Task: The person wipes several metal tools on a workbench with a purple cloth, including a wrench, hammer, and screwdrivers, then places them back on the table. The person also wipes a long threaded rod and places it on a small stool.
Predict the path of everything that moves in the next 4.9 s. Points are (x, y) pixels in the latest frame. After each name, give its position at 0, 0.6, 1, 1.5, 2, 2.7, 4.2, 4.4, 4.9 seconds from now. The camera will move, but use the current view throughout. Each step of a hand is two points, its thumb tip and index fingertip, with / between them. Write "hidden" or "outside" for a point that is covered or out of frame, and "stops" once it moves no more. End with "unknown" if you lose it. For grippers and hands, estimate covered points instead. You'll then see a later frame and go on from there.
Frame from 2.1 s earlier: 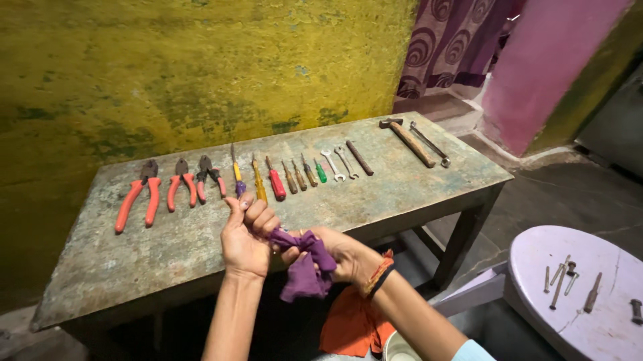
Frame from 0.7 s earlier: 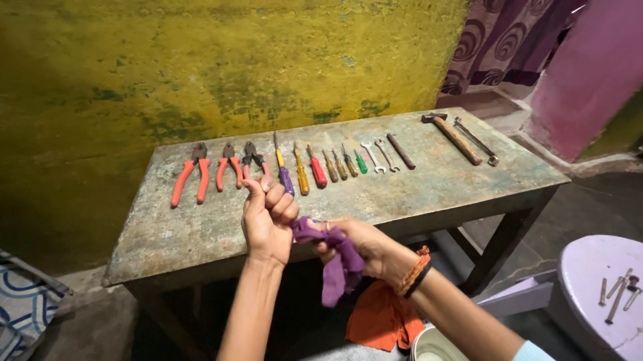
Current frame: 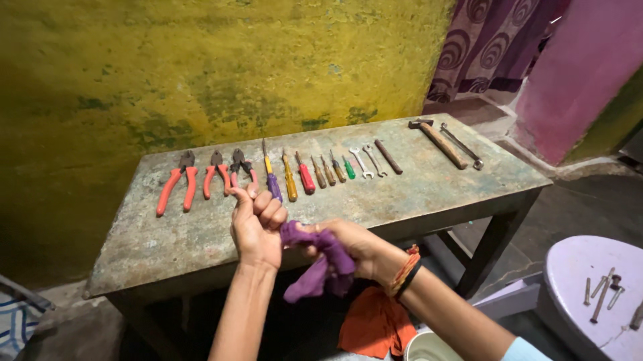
purple cloth: (321, 259) (302, 240) (320, 264) (313, 259) (288, 234) (351, 214) (316, 259) (278, 247) (320, 266)
left hand: (229, 186)/(253, 196) (231, 190)/(254, 198) (227, 194)/(253, 204) (218, 204)/(242, 212) (208, 205)/(233, 217) (192, 207)/(218, 211) (222, 181)/(247, 198) (223, 190)/(244, 209) (228, 186)/(251, 203)
right hand: (303, 232)/(299, 242) (303, 236)/(305, 232) (304, 240)/(301, 242) (304, 238)/(303, 248) (304, 243)/(298, 234) (352, 188)/(342, 194) (290, 250)/(285, 262) (292, 253)/(295, 248) (294, 252)/(288, 266)

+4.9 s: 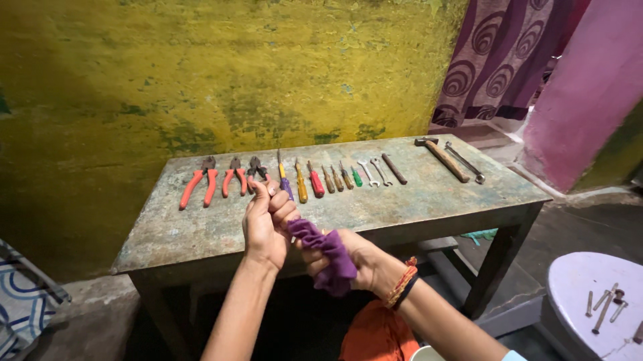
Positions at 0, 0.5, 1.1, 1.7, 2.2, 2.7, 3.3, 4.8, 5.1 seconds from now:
purple cloth: (328, 255) (320, 252) (301, 243) (299, 239) (292, 223) (294, 262) (274, 240) (286, 253) (317, 277)
left hand: (251, 179)/(270, 195) (253, 181)/(270, 194) (249, 182)/(267, 191) (237, 182)/(258, 195) (244, 178)/(262, 193) (231, 190)/(253, 204) (228, 188)/(248, 202) (238, 191)/(257, 201) (236, 190)/(256, 203)
right hand: (305, 240)/(299, 253) (308, 235)/(303, 247) (304, 240)/(303, 232) (314, 250)/(308, 233) (296, 221)/(301, 221) (287, 249)/(289, 259) (278, 244)/(284, 234) (290, 254)/(298, 258) (292, 256)/(290, 272)

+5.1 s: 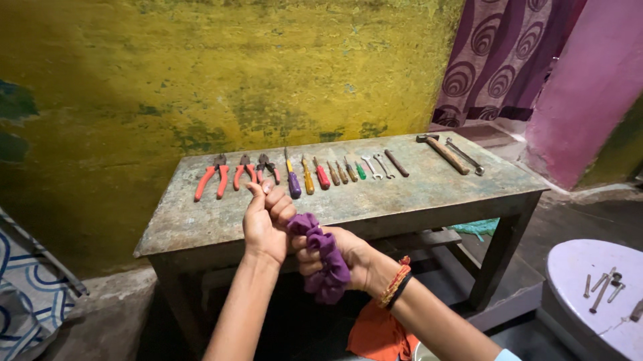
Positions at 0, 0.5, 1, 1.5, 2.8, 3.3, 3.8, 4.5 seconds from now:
purple cloth: (323, 259) (297, 255) (370, 249) (285, 238) (297, 233) (321, 222) (361, 217) (346, 205)
long threaded metal rod: hidden hidden (244, 222) hidden (265, 210) (280, 215) (292, 210) (285, 209)
left hand: (246, 180)/(265, 192) (246, 182)/(266, 194) (186, 185)/(213, 192) (231, 178)/(251, 196) (215, 176)/(237, 184) (294, 221)/(309, 207) (280, 186)/(289, 187) (222, 168)/(250, 182)
right hand: (299, 239)/(297, 254) (292, 245)/(296, 251) (355, 227)/(351, 238) (294, 244)/(300, 246) (304, 239)/(300, 232) (332, 225)/(328, 210) (361, 196)/(349, 202) (347, 189)/(351, 186)

